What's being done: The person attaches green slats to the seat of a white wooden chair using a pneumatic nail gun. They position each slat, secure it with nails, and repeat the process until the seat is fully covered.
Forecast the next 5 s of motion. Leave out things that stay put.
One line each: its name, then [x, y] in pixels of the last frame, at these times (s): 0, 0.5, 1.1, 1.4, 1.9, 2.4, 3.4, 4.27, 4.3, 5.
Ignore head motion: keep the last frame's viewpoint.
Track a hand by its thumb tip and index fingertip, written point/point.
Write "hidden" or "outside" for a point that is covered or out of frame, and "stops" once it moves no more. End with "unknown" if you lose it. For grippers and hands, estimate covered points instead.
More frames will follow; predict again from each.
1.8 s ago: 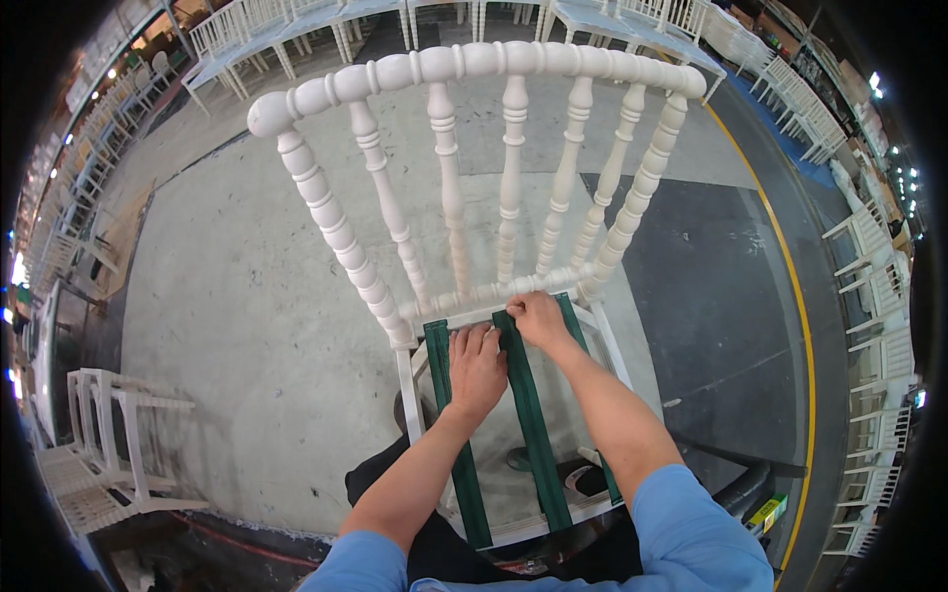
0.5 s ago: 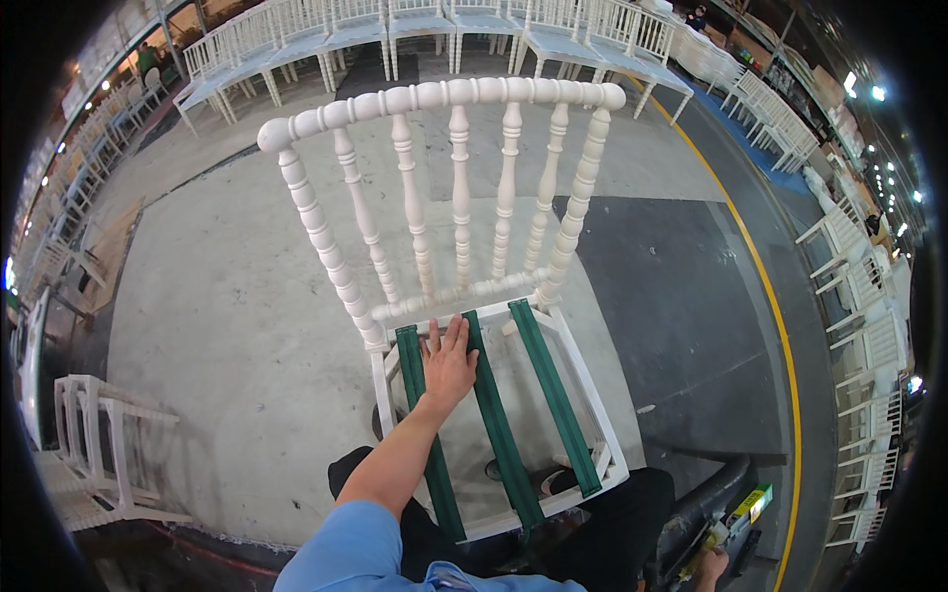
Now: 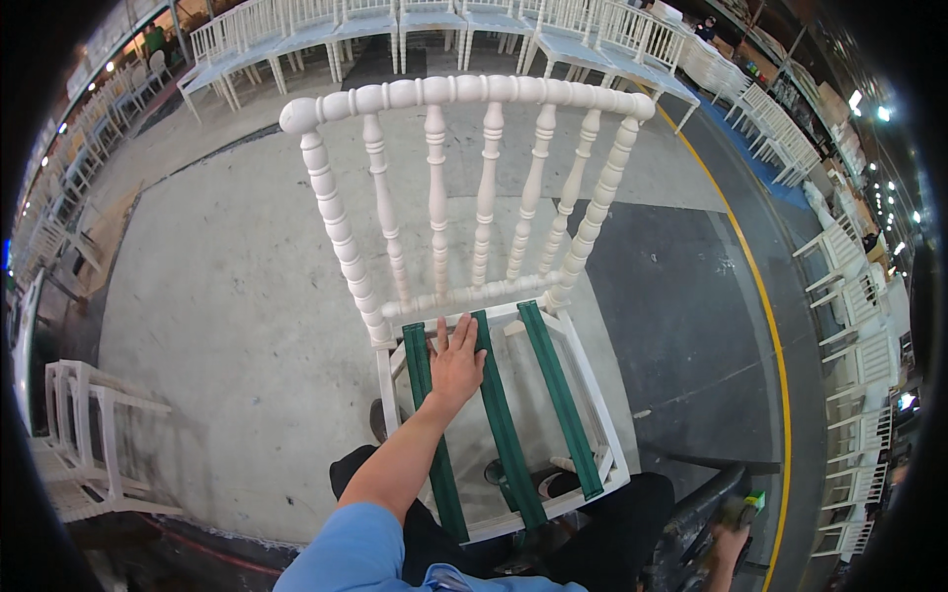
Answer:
yellow pneumatic nail gun: [730, 525] [538, 349] [515, 341] [514, 343] [509, 342] [504, 346] [735, 441] [686, 560] [688, 561] [697, 561]
green webbing strap: [502, 419] [504, 419] [504, 417] [501, 417] [507, 420] [510, 419] [507, 417] [482, 416] [483, 416] [501, 409]
left hand: [483, 353]/[473, 317] [485, 356]/[476, 322] [485, 358]/[478, 325] [486, 351]/[475, 329] [486, 358]/[478, 359] [487, 358]/[479, 358] [497, 359]/[505, 366] [494, 496]/[510, 500] [497, 494]/[513, 498] [536, 507]/[542, 514]
right hand: [718, 520]/[732, 502] [517, 336]/[519, 336] [489, 329]/[497, 331] [489, 329]/[496, 333] [483, 331]/[490, 336] [478, 333]/[487, 339] [722, 431]/[719, 424] [702, 561]/[712, 560] [705, 560]/[714, 558] [528, 492]/[526, 497]

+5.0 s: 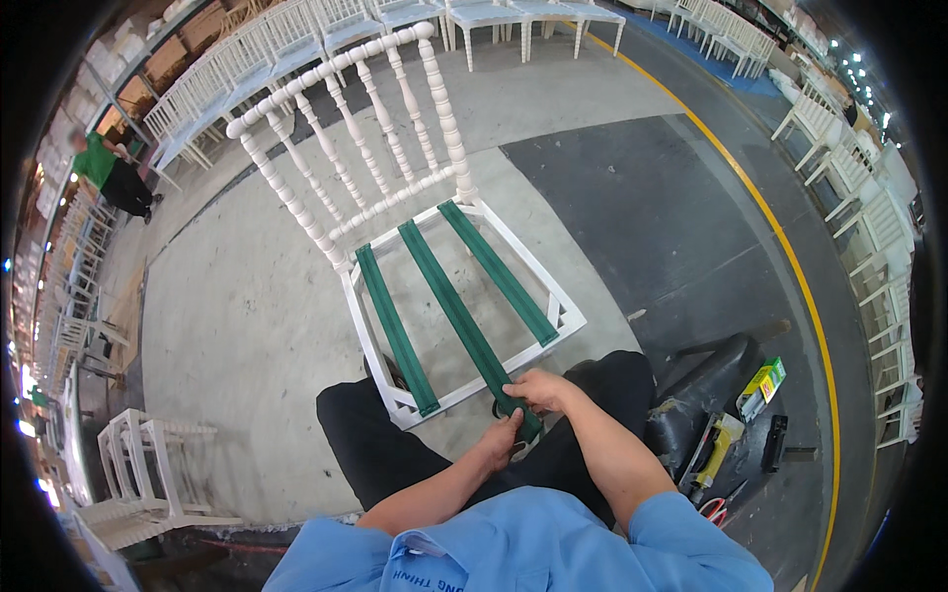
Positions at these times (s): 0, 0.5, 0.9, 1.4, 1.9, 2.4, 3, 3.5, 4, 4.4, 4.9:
yellow pneumatic nail gun: [717, 448] [717, 448] [717, 448] [717, 448] [717, 448] [717, 448] [717, 448] [717, 448] [717, 448] [722, 448] [629, 375]
green webbing strap: [458, 315] [456, 310] [454, 303] [453, 307] [451, 317] [437, 344] [429, 333] [440, 335] [446, 298] [450, 298] [461, 295]
left hand: [520, 407]/[532, 416] [506, 382]/[479, 381] [511, 386]/[480, 389] [509, 389]/[479, 389] [507, 396]/[483, 390] [496, 416]/[481, 402] [498, 386]/[494, 408] [491, 397]/[495, 402] [492, 368]/[495, 380] [493, 370]/[498, 377] [504, 362]/[510, 373]
right hand: [501, 388]/[506, 398] [516, 399]/[518, 393] [520, 389]/[521, 393] [512, 363]/[498, 372] [511, 374]/[504, 376] [500, 392]/[496, 394] [448, 337]/[444, 354] [455, 367]/[448, 380] [639, 392]/[639, 391] [711, 450]/[722, 444] [615, 379]/[618, 360]

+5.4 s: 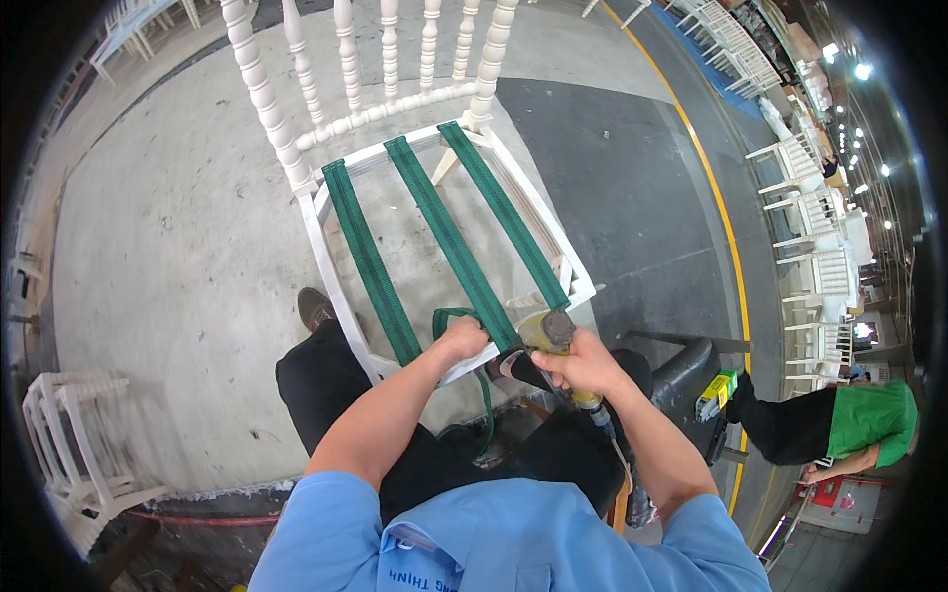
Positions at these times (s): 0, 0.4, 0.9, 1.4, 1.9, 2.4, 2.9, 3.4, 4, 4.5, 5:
yellow pneumatic nail gun: [557, 355] [553, 358] [552, 366] [617, 362] [596, 363] [557, 352] [548, 356] [628, 362] [679, 438] stops
red-handled scissors: hidden hidden hidden hidden hidden hidden hidden hidden hidden [655, 488] [707, 444]
left hand: [491, 332]/[488, 339] [491, 334]/[486, 338] [492, 333]/[489, 342] [504, 379]/[490, 359] [504, 362]/[508, 359] [483, 304]/[492, 310] [481, 303]/[492, 309] [475, 310]/[480, 316] [482, 335]/[482, 339] [477, 355]/[475, 352] [475, 330]/[476, 333]
right hand: [533, 358]/[536, 352] [527, 362]/[531, 351] [527, 369]/[532, 359] [592, 356]/[589, 350] [569, 364]/[567, 359] [531, 353]/[531, 348] [521, 361]/[523, 352] [609, 356]/[602, 350] [688, 416]/[673, 418] [649, 489]/[666, 489] [703, 437]/[708, 420]

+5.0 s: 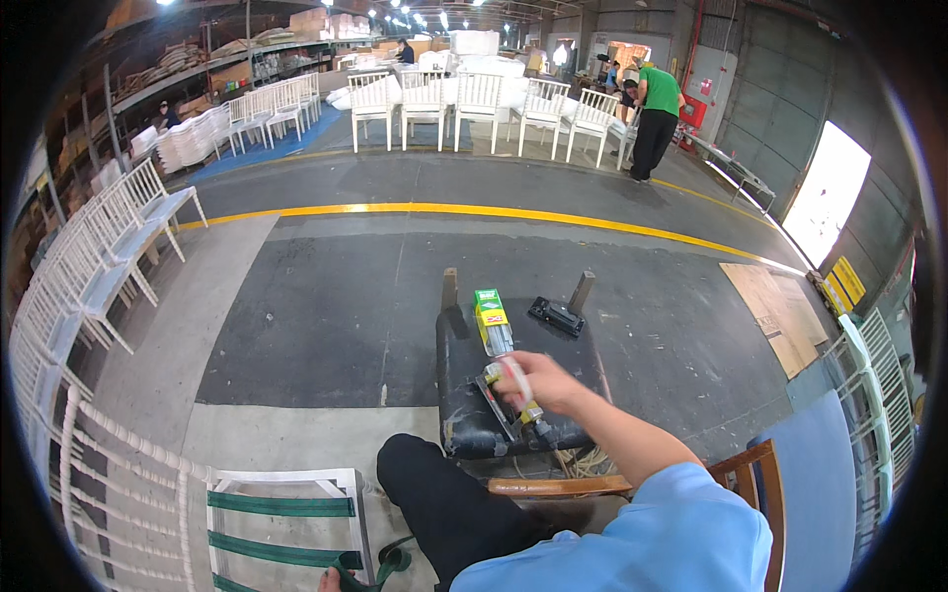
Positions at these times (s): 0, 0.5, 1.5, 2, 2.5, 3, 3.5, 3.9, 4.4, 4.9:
red-handled scissors: [512, 379] [373, 512] [512, 383] [565, 377] [575, 396] [575, 396] [575, 396] [575, 396] hidden hidden
green webbing strap: hidden hidden [370, 570] [376, 557] [325, 575] outside outside outside outside [305, 573]
left hand: [329, 564]/[338, 558] [328, 574]/[337, 570] [368, 580]/[360, 575] [377, 553]/[362, 557] [306, 582]/[304, 577] outside/[321, 589] outside outside outside [253, 579]/[243, 578]
right hand: [496, 390]/[491, 368] [388, 512]/[363, 503] [495, 392]/[507, 365] [544, 393]/[549, 376] outside/[350, 582] outside/[349, 583] [337, 591]/[320, 585] [332, 591]/[321, 591] [302, 581]/[295, 582] [238, 557]/[238, 555]

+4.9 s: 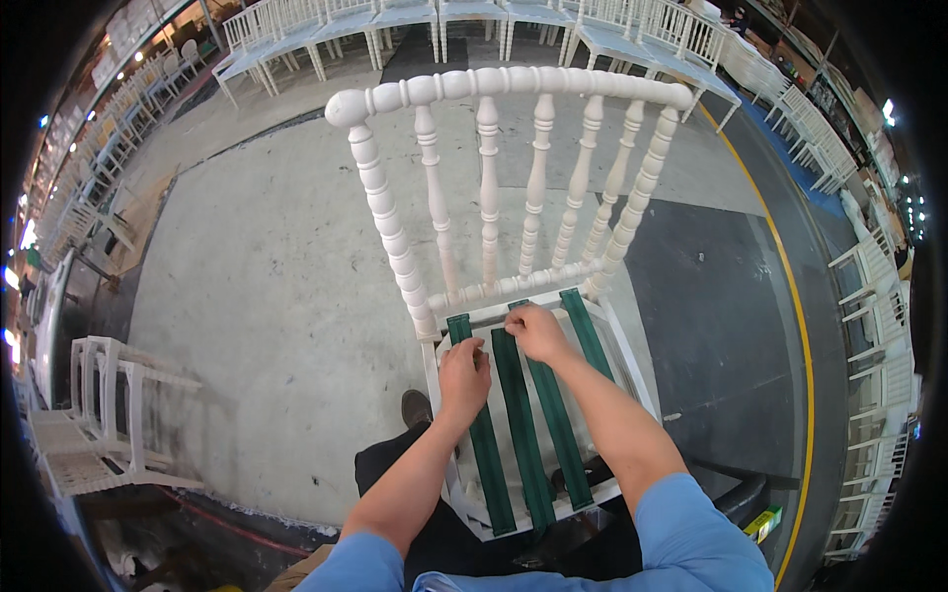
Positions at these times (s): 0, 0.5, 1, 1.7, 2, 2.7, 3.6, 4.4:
yellow pneumatic nail gun: hidden hidden hidden [718, 567] [747, 550] [525, 341] [514, 337] [507, 336]
left hand: [488, 355]/[483, 339] [500, 350]/[488, 318] stops
right hand: [506, 327]/[508, 324] [490, 308]/[498, 311] [653, 399]/[657, 388] [706, 567]/[709, 574] [741, 544]/[755, 534] [511, 328]/[517, 330] [500, 324]/[507, 332] [493, 328]/[500, 333]

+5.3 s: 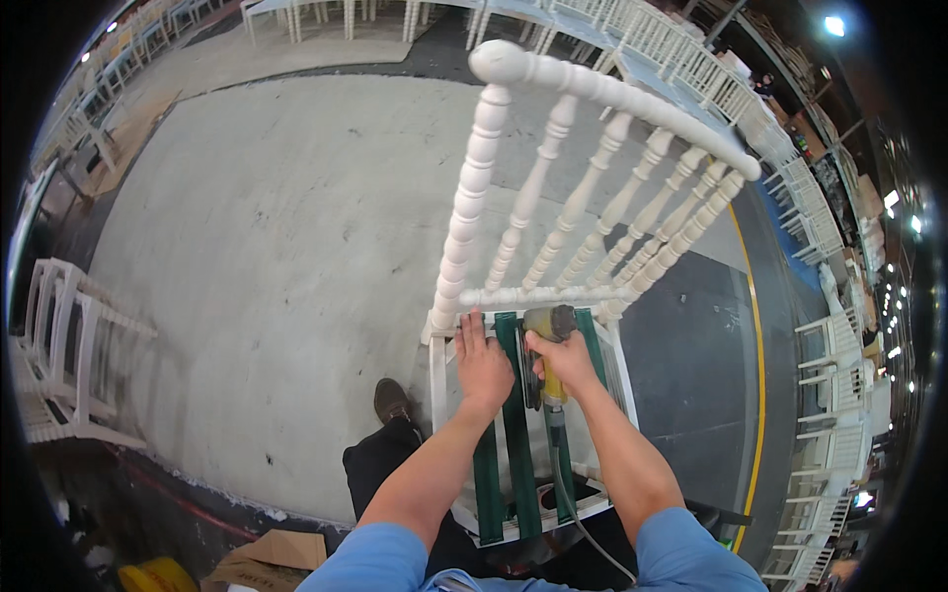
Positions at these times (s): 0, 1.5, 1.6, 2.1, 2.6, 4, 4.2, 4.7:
yellow pneumatic nail gun: [548, 349] [663, 572] [665, 586] stops
green webbing strap: [517, 432] [506, 393] [508, 393] [520, 398] [510, 382] [502, 358] [501, 359] [477, 375]
left hand: [503, 352]/[491, 344] [515, 478]/[522, 484] [515, 474]/[523, 478] [526, 466]/[530, 465] [515, 497]/[520, 500] [524, 476]/[535, 431] [525, 482]/[533, 444] [483, 471]/[493, 481]
right hand: [527, 334]/[529, 337] [671, 570]/[674, 575] [684, 570]/[688, 573] [660, 522]/[661, 514] [506, 477]/[496, 487] [521, 426]/[497, 421] [519, 416]/[496, 411] [509, 407]/[488, 403]

